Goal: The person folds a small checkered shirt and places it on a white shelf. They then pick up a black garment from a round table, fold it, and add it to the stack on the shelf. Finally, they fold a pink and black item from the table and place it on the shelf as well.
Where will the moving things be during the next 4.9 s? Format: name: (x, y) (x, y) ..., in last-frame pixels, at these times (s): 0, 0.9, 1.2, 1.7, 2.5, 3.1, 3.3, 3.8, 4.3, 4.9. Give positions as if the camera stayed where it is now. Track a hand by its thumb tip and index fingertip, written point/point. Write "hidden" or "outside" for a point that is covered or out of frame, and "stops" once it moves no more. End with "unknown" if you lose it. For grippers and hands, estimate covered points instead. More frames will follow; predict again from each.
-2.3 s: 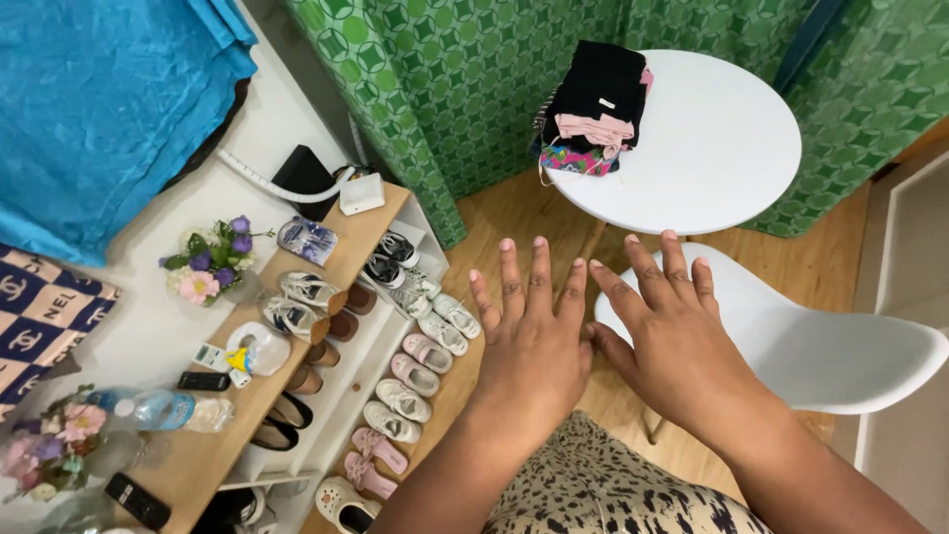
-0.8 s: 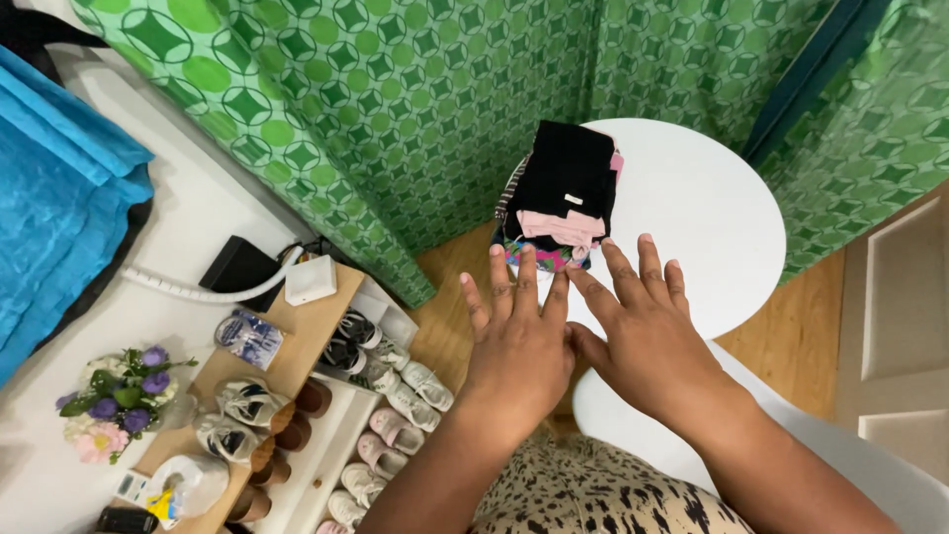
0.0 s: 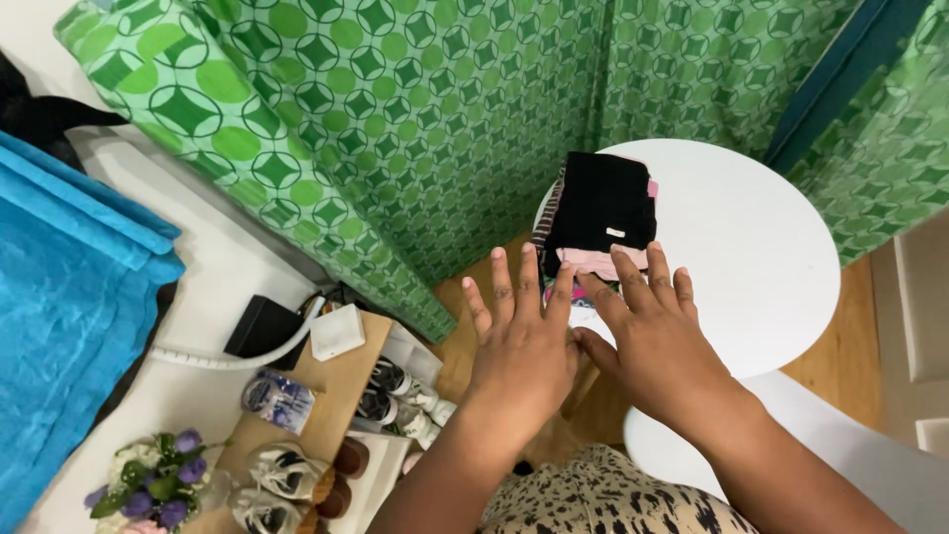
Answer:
left hand: (571, 342)/(564, 265) (568, 331)/(562, 258) (584, 301)/(578, 234) (585, 262)/(576, 202) (598, 245)/(588, 196) (595, 251)/(584, 208) (592, 249)/(581, 209) (598, 247)/(589, 210) (593, 202)/(581, 169) (595, 202)/(596, 188)
right hand: (583, 338)/(584, 275) (592, 313)/(616, 262) (609, 285)/(632, 244) (639, 236)/(659, 205) (637, 209)/(647, 189) (627, 188)/(653, 182) (621, 182)/(636, 176) (615, 192)/(625, 173) (615, 187)/(611, 169) (639, 179)/(628, 160)

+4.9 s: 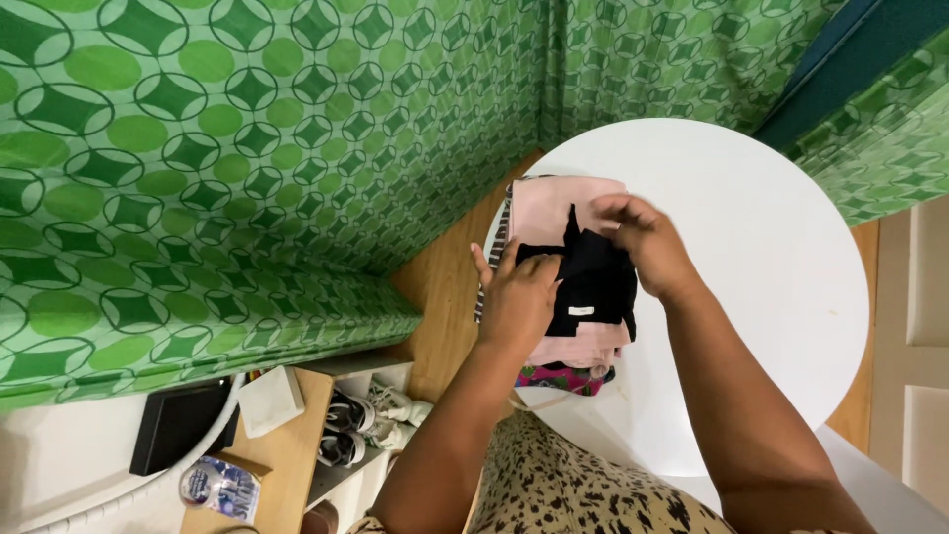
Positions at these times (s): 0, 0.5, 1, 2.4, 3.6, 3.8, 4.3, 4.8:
folded black and pink garments: (578, 270) (571, 270) (571, 288) (569, 265) (525, 356) (489, 415) (371, 515) outside
left hand: (556, 285)/(556, 263) (546, 293)/(558, 265) (548, 288)/(550, 257) (541, 235)/(505, 220) (503, 383)/(493, 318) (475, 456)/(455, 361) outside/(349, 488) outside
right hand: (616, 238)/(600, 208) (601, 220)/(610, 193) (575, 256)/(547, 256) (588, 215)/(621, 194) (560, 347)/(550, 272) (514, 387)/(496, 310) (358, 496)/(318, 425) outside/(213, 512)

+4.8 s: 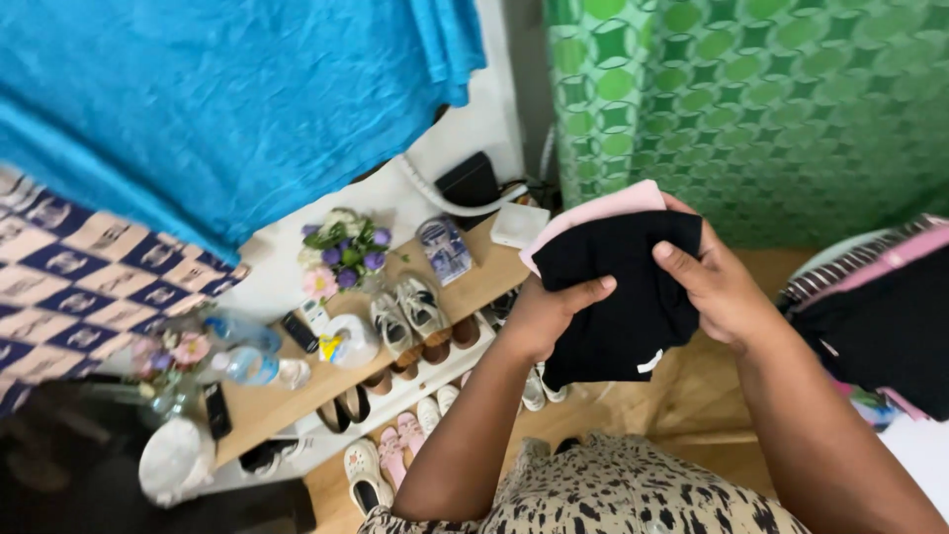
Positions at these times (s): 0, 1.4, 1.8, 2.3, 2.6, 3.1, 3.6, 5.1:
folded black and pink garments: (617, 285) (426, 487) outside outside outside outside outside outside
left hand: (609, 284)/(598, 253) (400, 518)/(371, 485) outside outside outside outside outside outside
right hand: (659, 245)/(655, 201) (459, 460)/(417, 452) outside outside outside outside outside outside

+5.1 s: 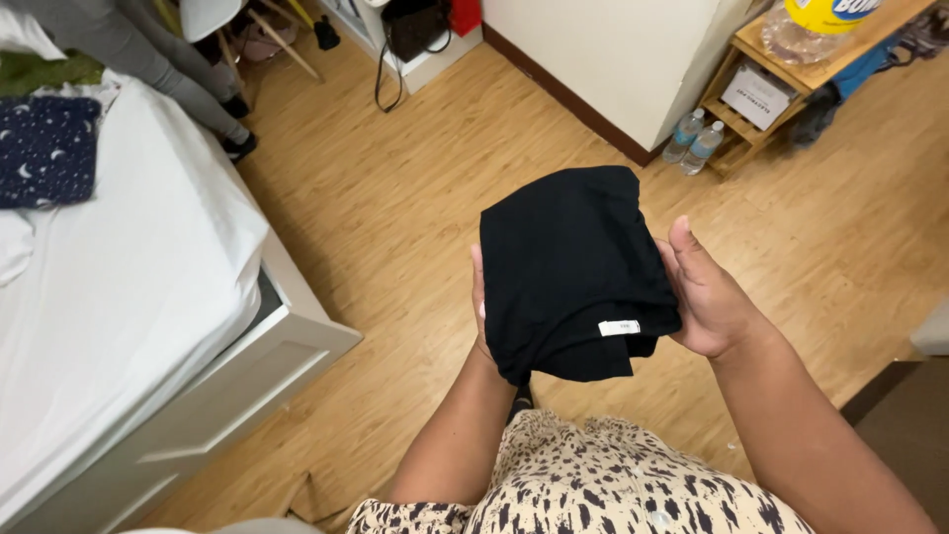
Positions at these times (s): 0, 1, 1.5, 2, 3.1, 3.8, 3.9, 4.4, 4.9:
folded black and pink garments: (572, 274) (490, 146) (478, 124) (503, 58) outside outside outside outside outside
left hand: (488, 249)/(560, 226) (416, 101)/(479, 94) (409, 77)/(464, 81) (435, 34)/(480, 41) outside outside outside outside outside
right hand: (683, 220)/(606, 246) (528, 121)/(512, 136) (512, 99)/(501, 115) (528, 18)/(515, 28) outside outside outside outside outside

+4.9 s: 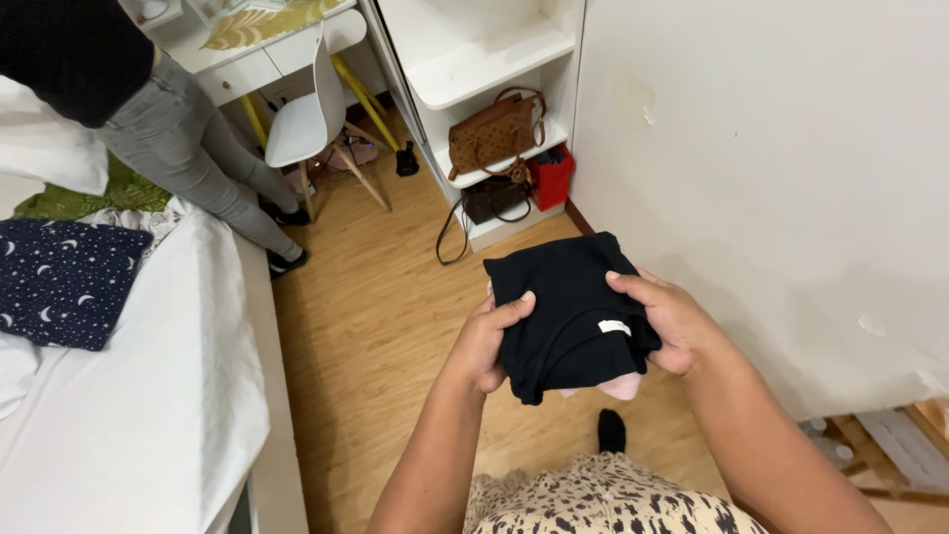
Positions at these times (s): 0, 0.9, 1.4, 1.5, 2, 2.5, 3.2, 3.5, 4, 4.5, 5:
folded black and pink garments: (571, 316) (628, 191) (613, 173) (608, 161) (566, 86) (519, 51) (516, 2) outside outside outside outside
left hand: (531, 296)/(543, 280) (588, 169)/(591, 168) (577, 151)/(574, 148) (570, 140)/(568, 136) (533, 64)/(533, 64) (486, 29)/(492, 26) outside outside outside outside outside
right hand: (613, 276)/(596, 273) (660, 146)/(634, 155) (641, 129)/(619, 140) (636, 117)/(615, 130) (598, 49)/(581, 63) (553, 20)/(543, 35) outside outside outside outside outside

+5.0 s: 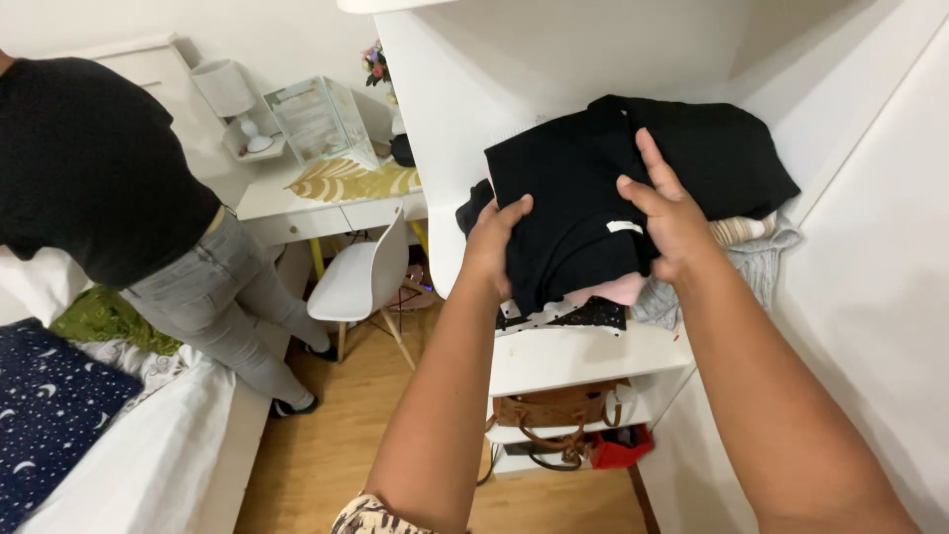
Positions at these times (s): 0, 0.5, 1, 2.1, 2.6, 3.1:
folded black and pink garments: (571, 208) (575, 159) (561, 180) stops
left hand: (527, 192)/(522, 185) (530, 144)/(496, 93) (516, 177)/(510, 174) (638, 143)/(607, 115) (612, 144)/(613, 121) (598, 121)/(595, 119)
right hand: (621, 184)/(636, 134) (635, 133)/(643, 76) (606, 162)/(617, 127) (631, 168)/(641, 128) (628, 189)/(628, 139) (596, 223)/(597, 207)

